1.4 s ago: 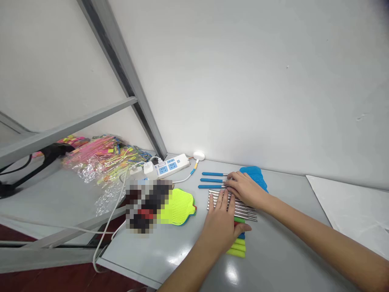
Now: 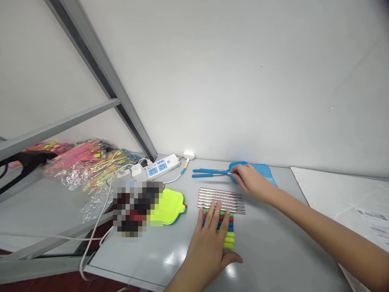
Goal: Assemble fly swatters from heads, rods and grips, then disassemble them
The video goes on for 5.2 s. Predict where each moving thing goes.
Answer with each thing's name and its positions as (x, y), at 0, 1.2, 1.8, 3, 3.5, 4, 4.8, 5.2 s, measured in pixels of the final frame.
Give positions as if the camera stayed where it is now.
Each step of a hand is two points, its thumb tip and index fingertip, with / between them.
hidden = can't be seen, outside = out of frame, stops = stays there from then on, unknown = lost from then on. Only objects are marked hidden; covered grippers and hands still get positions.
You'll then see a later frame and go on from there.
blue fly swatter head: (263, 174) outside outside outside outside outside outside (158, 218)
telescopic metal rod: (229, 173) outside (271, 244) outside outside outside outside (186, 217)
blue handle grip: (210, 171) outside (304, 228) hidden hidden hidden outside (179, 242)
left hand: (243, 259)/(232, 212) (214, 272)/(203, 238) (217, 268)/(204, 231) outside/(263, 261) outside/(222, 291) outside/(185, 290) (130, 279)/(121, 267) (89, 283)/outside
right hand: (233, 176)/(232, 176) (334, 274)/outside (268, 231)/(263, 248) outside outside outside (205, 273)/(211, 272) (176, 210)/(179, 214)

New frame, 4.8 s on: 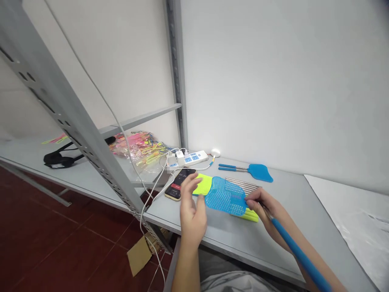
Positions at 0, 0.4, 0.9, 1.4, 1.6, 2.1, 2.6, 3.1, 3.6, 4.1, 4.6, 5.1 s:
blue fly swatter head: (226, 196) (202, 184) stops
telescopic metal rod: (266, 211) (221, 185) (218, 189) (219, 192) (220, 192) (255, 208) (296, 245) (291, 238) (298, 243) (287, 239) (261, 227) hidden
blue handle grip: (301, 255) (217, 201) (209, 207) (210, 212) (210, 211) (235, 210) (265, 232) (248, 225) (255, 228) (261, 230) (240, 209) (228, 215)
left hand: (202, 194)/(202, 182) (172, 198)/(170, 201) (185, 190)/(188, 190) (184, 191)/(188, 190) (189, 189)/(193, 188) (235, 204)/(235, 210) (270, 219)/(265, 230) (249, 211)/(245, 220) (257, 213)/(252, 224) (266, 218)/(261, 225) (231, 202)/(242, 193) (214, 203)/(223, 213)
right hand: (247, 199)/(249, 205) (213, 179)/(214, 185) (209, 182)/(210, 184) (212, 184)/(212, 188) (212, 184)/(212, 186) (254, 207)/(252, 205) (289, 245)/(285, 254) (321, 251)/(321, 255) (325, 255)/(313, 254) (286, 242)/(282, 249) (260, 226)/(258, 242) (244, 230)/(247, 238)

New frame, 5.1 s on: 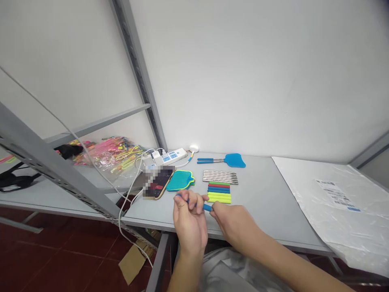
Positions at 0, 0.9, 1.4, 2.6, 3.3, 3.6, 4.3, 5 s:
blue handle grip: (196, 203) (205, 180) (203, 171) (191, 168) (222, 215) (225, 211) (222, 206) (222, 204)
left hand: (178, 195)/(188, 201) (194, 166)/(201, 171) (190, 161)/(196, 164) (193, 172)/(191, 181) (224, 213)/(228, 210) (226, 213)/(231, 207) (222, 208)/(227, 204) (216, 205)/(216, 204)
right hand: (212, 213)/(217, 220) (215, 190)/(222, 198) (227, 179)/(222, 182) unknown

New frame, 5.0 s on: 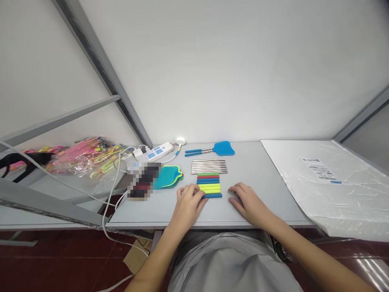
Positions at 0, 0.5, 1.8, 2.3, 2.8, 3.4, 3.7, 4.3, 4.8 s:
blue handle grip: (210, 195) (213, 197) (209, 182) stops
blue fly swatter head: (223, 147) (223, 147) (223, 147) (223, 144) (243, 138) (304, 181) (292, 186) (321, 130) (285, 156)
telescopic metal rod: (207, 149) (207, 149) (207, 149) (204, 151) (218, 140) (258, 185) (249, 191) (279, 138) (248, 182)
blue handle grip: (193, 151) (193, 151) (193, 151) (193, 153) (203, 139) (236, 184) (226, 194) (204, 180) (215, 191)
left hand: (204, 198)/(204, 196) (220, 200)/(223, 181) (227, 191)/(217, 166) (225, 185)/(216, 163) (227, 184)/(218, 159) (245, 191)/(231, 183) (236, 201)/(224, 194) (204, 179)/(200, 191) (211, 193)/(214, 192)
right hand: (232, 199)/(228, 193) (233, 198)/(229, 194) (221, 156)/(220, 157) (205, 151)/(205, 152) (216, 139)/(218, 142) (249, 187)/(256, 193) (242, 195)/(250, 202) (277, 142)/(279, 145) (258, 170)/(250, 170)

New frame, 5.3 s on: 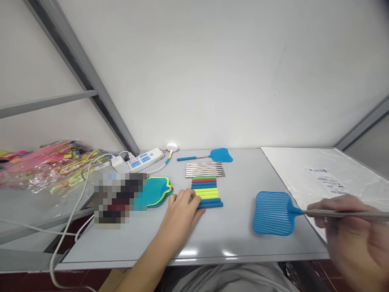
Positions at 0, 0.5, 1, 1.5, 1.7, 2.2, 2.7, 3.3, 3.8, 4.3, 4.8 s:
blue fly swatter head: (274, 213) (234, 203) (239, 201) (239, 205) (237, 206) (242, 208) (211, 206) (201, 202) (207, 209) (154, 199) (192, 212)
telescopic metal rod: (346, 214) (304, 204) (306, 197) (306, 197) (302, 199) (296, 202) (266, 197) (258, 201) (273, 209) (311, 194) (263, 209)
left hand: (201, 208)/(200, 204) (204, 212)/(205, 193) (205, 213)/(201, 185) (206, 210)/(204, 185) (206, 211)/(204, 185) (206, 216)/(202, 186) (199, 215)/(200, 201) (197, 200)/(196, 189) (201, 204)/(201, 191) (159, 195)/(158, 195) (177, 213)/(181, 199)
right hand: (330, 219)/(316, 208) (283, 205)/(273, 199) (289, 196)/(279, 194) (285, 198)/(277, 195) (284, 200)/(275, 197) (288, 200)/(281, 197) (251, 196)/(251, 204) (237, 197)/(246, 206) (229, 206)/(241, 213) (276, 186)/(289, 201) (242, 197)/(243, 208)

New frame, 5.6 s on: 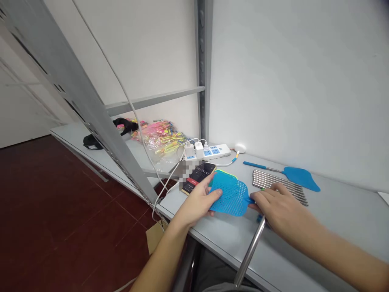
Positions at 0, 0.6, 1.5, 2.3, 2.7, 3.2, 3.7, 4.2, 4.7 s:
blue fly swatter head: (230, 195) (225, 183) (217, 180) stops
telescopic metal rod: (251, 250) (230, 207) hidden (287, 172) (287, 173) (288, 172) (286, 169) (284, 172) (284, 172)
blue handle grip: (276, 224) (276, 224) (276, 224) (276, 224) (276, 224) (276, 224) (276, 224) (276, 224) (277, 245)
blue fly swatter with metal rod: (280, 171) (280, 171) (280, 171) (280, 171) (280, 171) (280, 171) (281, 164) (308, 167) (372, 185)
left hand: (223, 189)/(220, 174) (218, 192)/(225, 182) (255, 189)/(261, 181) (292, 178)/(277, 168) (294, 181)/(279, 169) (292, 182)/(279, 170) (293, 184)/(280, 168) (291, 180)/(279, 169) (306, 186)/(294, 173)
right hand: (251, 203)/(257, 209) (237, 186)/(245, 190) unknown

